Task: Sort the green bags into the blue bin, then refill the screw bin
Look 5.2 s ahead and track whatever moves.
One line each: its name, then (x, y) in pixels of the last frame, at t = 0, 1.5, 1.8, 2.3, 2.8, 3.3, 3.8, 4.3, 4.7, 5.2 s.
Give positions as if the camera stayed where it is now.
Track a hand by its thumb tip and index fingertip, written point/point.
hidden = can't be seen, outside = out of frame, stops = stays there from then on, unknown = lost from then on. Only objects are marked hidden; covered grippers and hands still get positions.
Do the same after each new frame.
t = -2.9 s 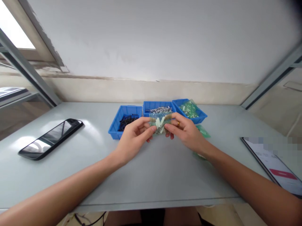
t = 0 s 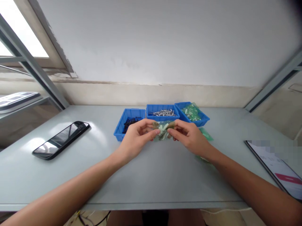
small green plastic bag of hardware: (163, 131) (163, 127) (167, 125) (165, 127) (163, 127) (163, 130) (162, 128) (162, 127) (160, 129) (166, 127)
left hand: (162, 131)/(159, 127) (163, 133)/(164, 132) (162, 135)/(166, 130) (160, 133)/(160, 128) (159, 131)/(160, 129) (159, 131)/(162, 130) (160, 129)/(156, 121) (162, 131)/(159, 133) (163, 133)/(161, 134) (159, 131)/(159, 123)
right hand: (168, 131)/(172, 135) (163, 137)/(164, 128) (169, 133)/(167, 129) (171, 131)/(167, 128) (170, 130)/(166, 125) (166, 134)/(166, 129) (168, 134)/(168, 128) (168, 130)/(176, 124) (163, 137)/(163, 129) (168, 131)/(170, 136)

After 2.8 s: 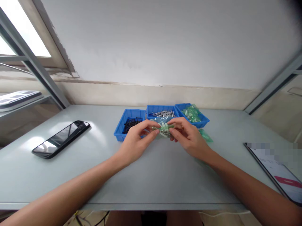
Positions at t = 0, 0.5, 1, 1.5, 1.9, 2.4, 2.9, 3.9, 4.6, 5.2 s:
left hand: (159, 132)/(160, 130) (160, 132)/(162, 131) (160, 130)/(157, 122) (162, 132)/(160, 134) (163, 134)/(161, 135) (159, 132)/(159, 124) (161, 133)/(159, 135) (159, 131)/(158, 134) (159, 129)/(157, 130) (155, 125)/(158, 129)
right hand: (170, 131)/(167, 127) (167, 135)/(167, 130) (168, 135)/(168, 129) (168, 131)/(177, 126) (163, 138)/(163, 130) (169, 132)/(171, 137) (169, 133)/(166, 134) (168, 133)/(167, 134) (172, 128)/(173, 134) (174, 127)/(170, 128)

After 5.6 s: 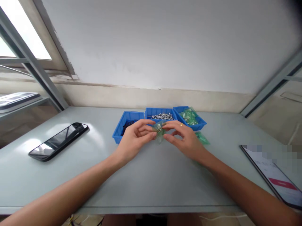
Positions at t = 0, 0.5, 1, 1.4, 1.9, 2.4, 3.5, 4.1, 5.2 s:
small green plastic bag of hardware: (159, 131) (169, 122) (192, 113) (189, 113) hidden hidden hidden hidden hidden
small green plastic bag of hardware: (200, 163) (200, 163) (200, 163) (207, 161) (166, 142) (152, 145) (156, 144) (155, 148) (158, 140)
left hand: (158, 134)/(155, 123) (156, 133)/(158, 129) (163, 157)/(168, 157) (201, 172)/(205, 167) (156, 143)/(158, 143) (153, 141)/(151, 148) (159, 145)/(158, 149) (160, 151)/(155, 154) (157, 144)/(156, 148)
right hand: (164, 137)/(162, 131) (173, 125)/(170, 123) (197, 118)/(195, 119) (189, 112)/(186, 111) (169, 129)/(162, 138) (156, 149)/(160, 161) (159, 146)/(162, 157) (157, 149)/(160, 159) (159, 148)/(161, 155)

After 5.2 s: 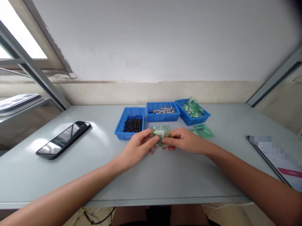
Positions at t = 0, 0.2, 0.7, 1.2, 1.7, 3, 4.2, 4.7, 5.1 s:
small green plastic bag of hardware: (160, 135) (161, 135) (163, 137) (168, 130) (194, 105) stops
small green plastic bag of hardware: (198, 132) (198, 132) (198, 132) (198, 132) (198, 132) (156, 150) (162, 139) (161, 132) (163, 137)
small green plastic bag of hardware: (204, 131) (204, 131) (204, 131) (204, 131) (204, 131) (172, 136) hidden (176, 140) (176, 140)
left hand: (160, 139)/(160, 143) (160, 138)/(158, 144) (160, 139)/(156, 147) (161, 141)/(162, 142) (161, 150)/(165, 150) (160, 156)/(162, 150) (157, 134)/(155, 145) (158, 131)/(157, 138) (159, 135)/(160, 137)
right hand: (162, 143)/(164, 150) (162, 140)/(165, 148) (164, 139)/(167, 142) (170, 130)/(172, 133) (199, 108)/(198, 107) (170, 138)/(168, 138) (164, 143)/(170, 149) (167, 132)/(169, 132) (166, 137)/(169, 137)

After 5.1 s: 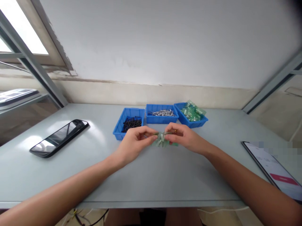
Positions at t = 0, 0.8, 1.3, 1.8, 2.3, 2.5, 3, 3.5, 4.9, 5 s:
small green plastic bag of hardware: (161, 139) (164, 145) (165, 140) (163, 138) (161, 139) (161, 138) (163, 146) (161, 148) (167, 148) (167, 148)
left hand: (158, 137)/(159, 139) (157, 148)/(161, 149) (156, 143)/(163, 145) (153, 143)/(159, 143) (155, 143)/(159, 144) (155, 141)/(160, 143) (160, 147)/(162, 139) (157, 148)/(158, 149) (156, 153)/(161, 153) (156, 150)/(161, 150)
right hand: (164, 139)/(167, 139) (166, 153)/(168, 149) (168, 143)/(168, 146) (169, 133)/(165, 135) (165, 139)/(162, 135) (165, 140)/(165, 137) (165, 143)/(165, 145) (162, 149)/(160, 146) (165, 156)/(164, 152) (164, 157)/(163, 150)

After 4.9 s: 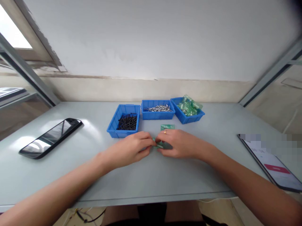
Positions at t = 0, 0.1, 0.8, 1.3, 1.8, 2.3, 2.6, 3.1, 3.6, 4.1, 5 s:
small green plastic bag of hardware: (160, 144) (160, 145) (154, 138) (189, 102) stops
small green plastic bag of hardware: (168, 129) (168, 129) (168, 129) (168, 129) (167, 132) (156, 129) (152, 127) (153, 126) (151, 128) stops
left hand: (150, 149)/(157, 150) (150, 146)/(156, 146) (152, 133)/(149, 142) (153, 147)/(160, 142) (153, 149)/(159, 146) (150, 133)/(148, 117) (148, 129)/(147, 117) (149, 129)/(145, 113) (150, 128)/(147, 126) (150, 128)/(147, 126) (150, 129)/(151, 124)
right hand: (160, 152)/(160, 148) (159, 153)/(158, 147) (158, 140)/(160, 140) (193, 101)/(190, 98) (169, 127)/(168, 123) (163, 124)/(161, 127) (161, 124)/(162, 116) (160, 130)/(157, 117) (164, 131)/(153, 118) (162, 131)/(159, 110) (168, 128)/(162, 130)

